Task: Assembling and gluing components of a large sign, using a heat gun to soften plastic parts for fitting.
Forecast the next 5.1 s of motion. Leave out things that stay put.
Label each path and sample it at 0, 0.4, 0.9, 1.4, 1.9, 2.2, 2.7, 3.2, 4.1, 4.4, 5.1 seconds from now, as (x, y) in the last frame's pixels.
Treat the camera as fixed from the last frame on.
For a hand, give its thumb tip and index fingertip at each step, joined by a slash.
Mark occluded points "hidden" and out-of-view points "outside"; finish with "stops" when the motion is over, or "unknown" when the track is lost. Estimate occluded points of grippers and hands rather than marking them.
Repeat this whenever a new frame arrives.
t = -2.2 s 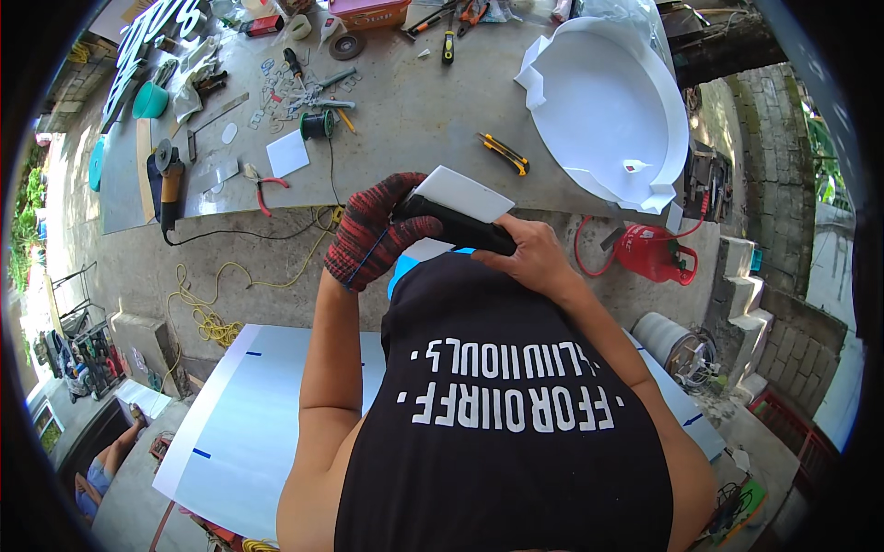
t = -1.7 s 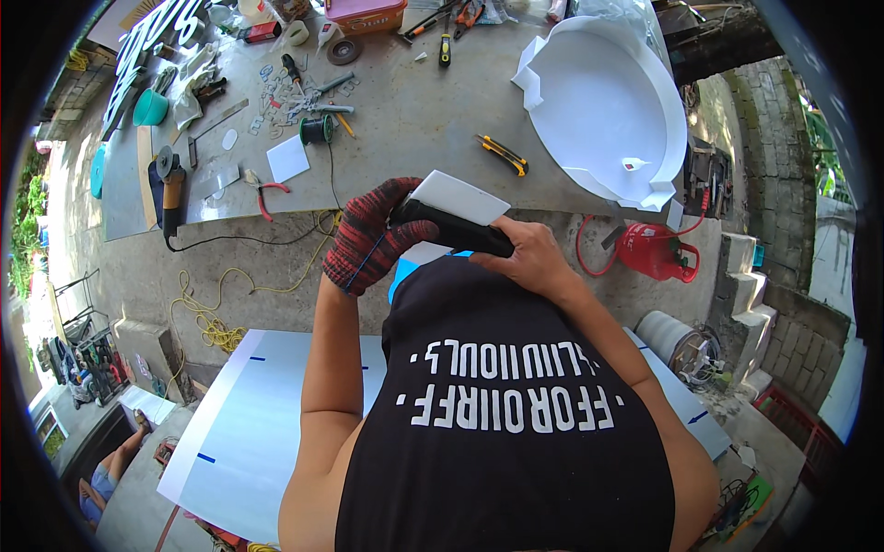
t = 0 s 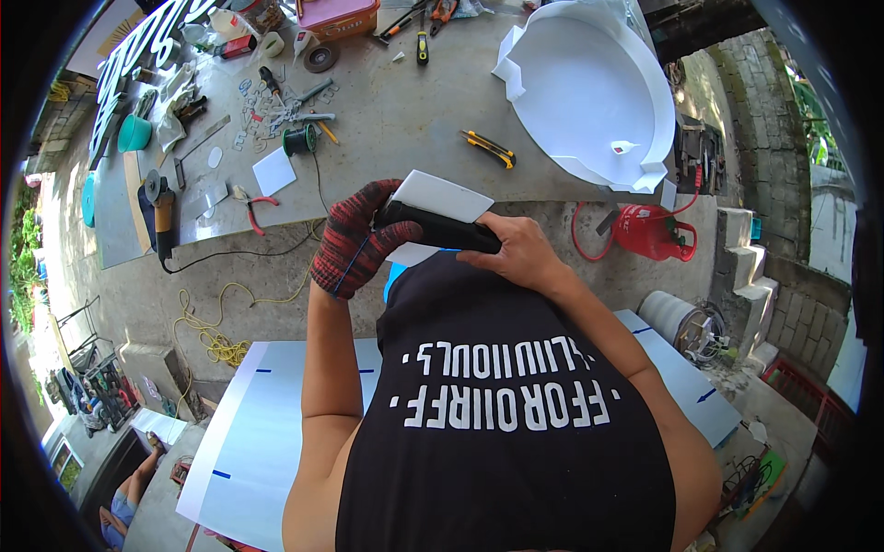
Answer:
black flat iron: (442, 230) (442, 230) (444, 232) (447, 221) (447, 221) (446, 221) (443, 220) (444, 220) (444, 222) (448, 220) (450, 209)
white plastic strip: (432, 215) (433, 216) (436, 218) (440, 204) (442, 205) (443, 204) (442, 204) (444, 203) (443, 208) (446, 203) (441, 196)

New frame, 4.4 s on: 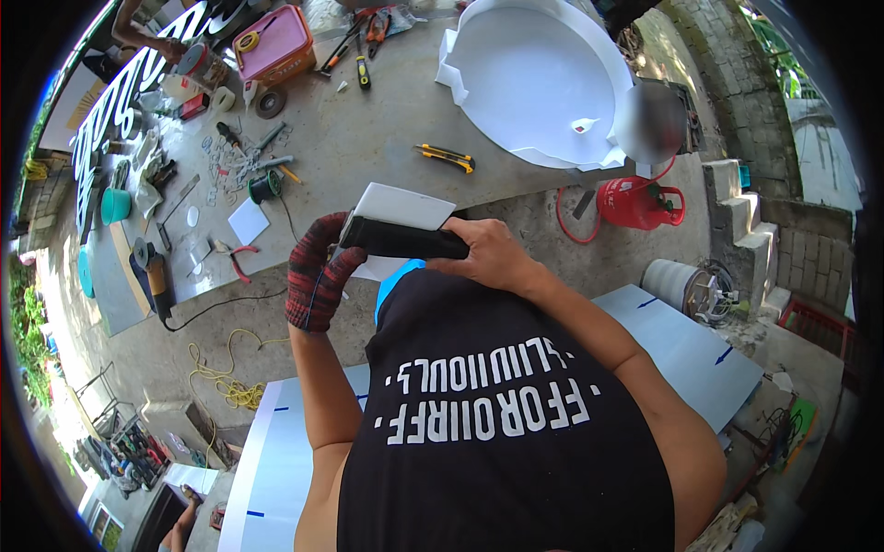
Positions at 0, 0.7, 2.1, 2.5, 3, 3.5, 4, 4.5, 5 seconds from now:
black flat iron: (405, 240) (406, 230) (398, 240) (398, 255) (398, 254) (400, 257) (403, 259) (403, 241) (424, 208)
white plastic strip: (395, 226) (391, 220) (382, 227) (383, 242) (385, 239) (386, 241) (380, 249) (386, 231) (408, 200)
left hand: (363, 253)/(353, 219) (365, 253)/(352, 221) (370, 252)/(346, 188) (340, 219)/(343, 212) (349, 215)/(352, 201) (375, 229)/(371, 198) (375, 235)/(376, 201) (353, 239)/(335, 189) (364, 239)/(358, 220)
right hand: (429, 265)/(447, 237) (429, 261)/(445, 233) (428, 262)/(454, 243) (426, 272)/(453, 248) (427, 272)/(455, 248) (430, 273)/(452, 249) (429, 279)/(454, 249) (433, 267)/(454, 241) (445, 245)/(460, 228)

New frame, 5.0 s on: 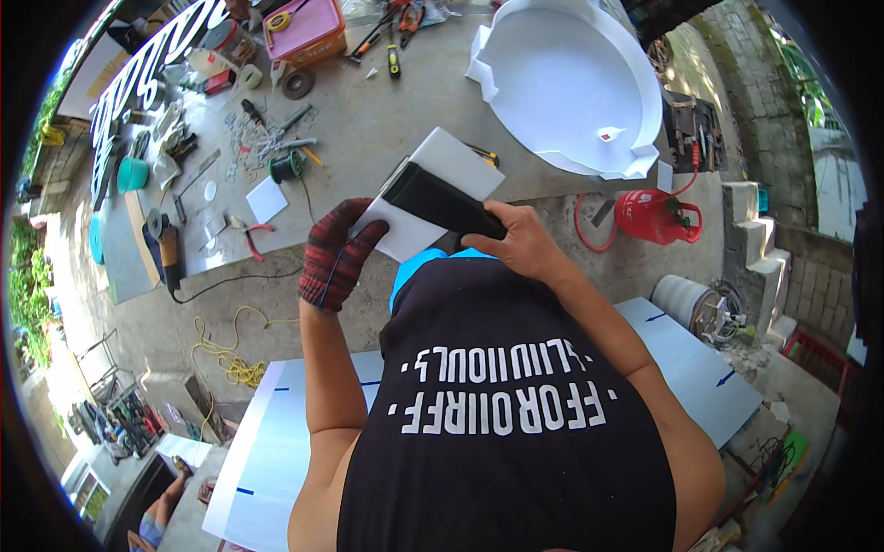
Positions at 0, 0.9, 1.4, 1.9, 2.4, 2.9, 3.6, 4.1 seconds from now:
black flat iron: (445, 203) (434, 214) (428, 227) (418, 231) (420, 235) (421, 236) stops
white plastic strip: (430, 193) (416, 203) (413, 213) (407, 217) (412, 222) stops
left hand: (382, 229)/(378, 209) (400, 234)/(378, 190) (397, 237)/(379, 197) (390, 241)/(372, 199) (392, 243)/(375, 202) stops
right hand: (463, 242)/(479, 225) (455, 247)/(473, 223) (448, 257)/(463, 224) (440, 258)/(458, 231) (444, 262)/(460, 236) stops

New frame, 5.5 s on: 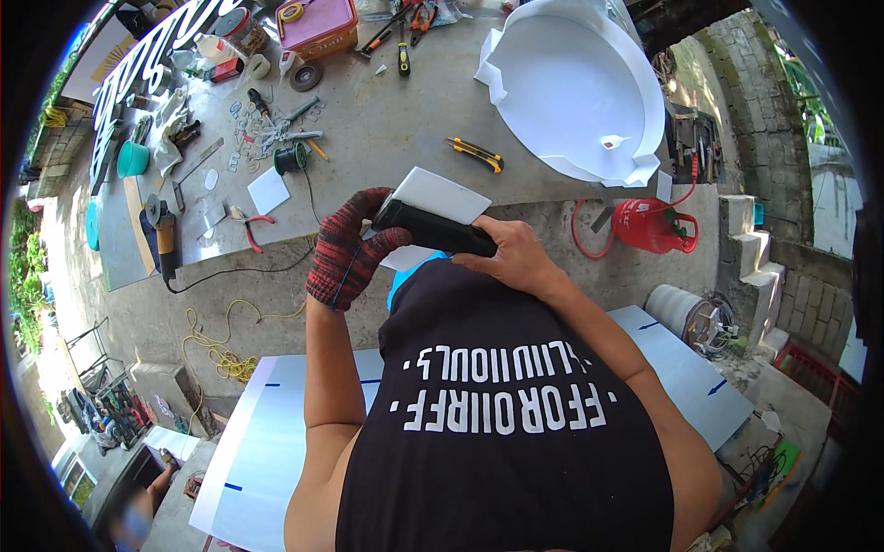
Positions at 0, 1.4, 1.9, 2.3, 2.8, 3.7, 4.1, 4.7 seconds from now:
black flat iron: (435, 229) (458, 194) (479, 172) (481, 167) (482, 164) (475, 165) stops
white plastic strip: (427, 217) (431, 191) (441, 171) (442, 166) (442, 163) (438, 165) stops
left hand: (410, 238)/(394, 197) (390, 229)/(381, 206) (392, 225)/(390, 199) (400, 226)/(400, 207) (404, 228)/(404, 203) (400, 228)/(398, 204) stops
right hand: (455, 261)/(469, 231) (466, 235)/(477, 221) (480, 210)/(488, 217) (484, 206)/(487, 218) (484, 204)/(487, 216) (479, 206)/(484, 217) (475, 207)/(481, 218) (473, 225)/(476, 216)

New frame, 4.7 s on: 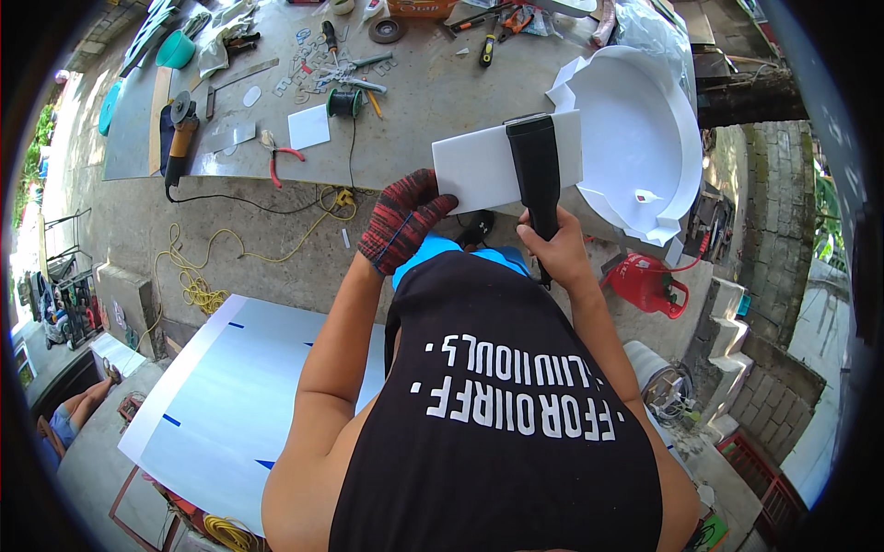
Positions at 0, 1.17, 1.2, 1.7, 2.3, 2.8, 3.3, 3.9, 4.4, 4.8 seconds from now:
black flat iron: (537, 177) (506, 182) (506, 183) (509, 188) (511, 193) (511, 199) (513, 202) (511, 198) (489, 208) (472, 224)
white plastic strip: (508, 161) (496, 158) (497, 159) (502, 163) (504, 169) (504, 176) (507, 181) (505, 179) (497, 178) (482, 188)
left hand: (452, 204)/(451, 183) (459, 202)/(459, 175) (458, 203)/(458, 175) (458, 211)/(459, 174) (462, 218)/(461, 181) (461, 225)/(462, 188) (465, 232)/(464, 191) (462, 231)/(465, 196) (455, 209)/(441, 149) (456, 225)/(451, 182)
right hand: (519, 229)/(523, 222) (510, 228)/(507, 220) (510, 230)/(507, 222) (513, 236)/(508, 224) (513, 241)/(508, 230) (514, 248)/(509, 238) (515, 250)/(509, 242) (512, 247)/(508, 241) (499, 251)/(513, 236) (486, 259)/(499, 237)

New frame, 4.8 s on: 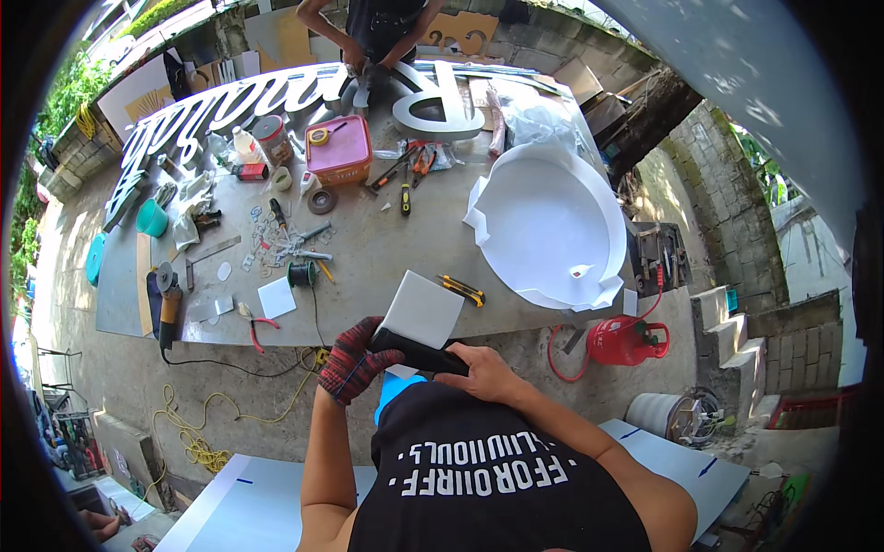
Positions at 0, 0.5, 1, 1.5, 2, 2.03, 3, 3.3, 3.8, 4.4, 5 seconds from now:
black flat iron: (420, 353) (420, 348) (417, 353) (421, 343) (441, 318) (441, 317) (459, 326) (455, 321) (455, 322) (453, 328) (454, 331)
white plastic strip: (416, 323) (417, 314) (406, 327) (407, 317) (422, 296) (423, 296) (435, 304) (432, 300) (431, 302) (435, 307) (438, 311)
left hand: (403, 358)/(393, 325) (392, 287)/(390, 256) (398, 282)/(395, 285) (395, 279)/(398, 275) (412, 334)/(399, 287) (415, 334)/(400, 289) (429, 342)/(411, 308) stops
right hand: (437, 377)/(446, 357) (443, 368)/(453, 343) (442, 369)/(453, 345) (442, 361)/(451, 337) (449, 355)/(454, 338) (450, 354)/(453, 338) (455, 363)/(450, 348) (453, 360)/(451, 344) (455, 360)/(453, 348) (455, 366)/(457, 353) (460, 367)/(458, 360)

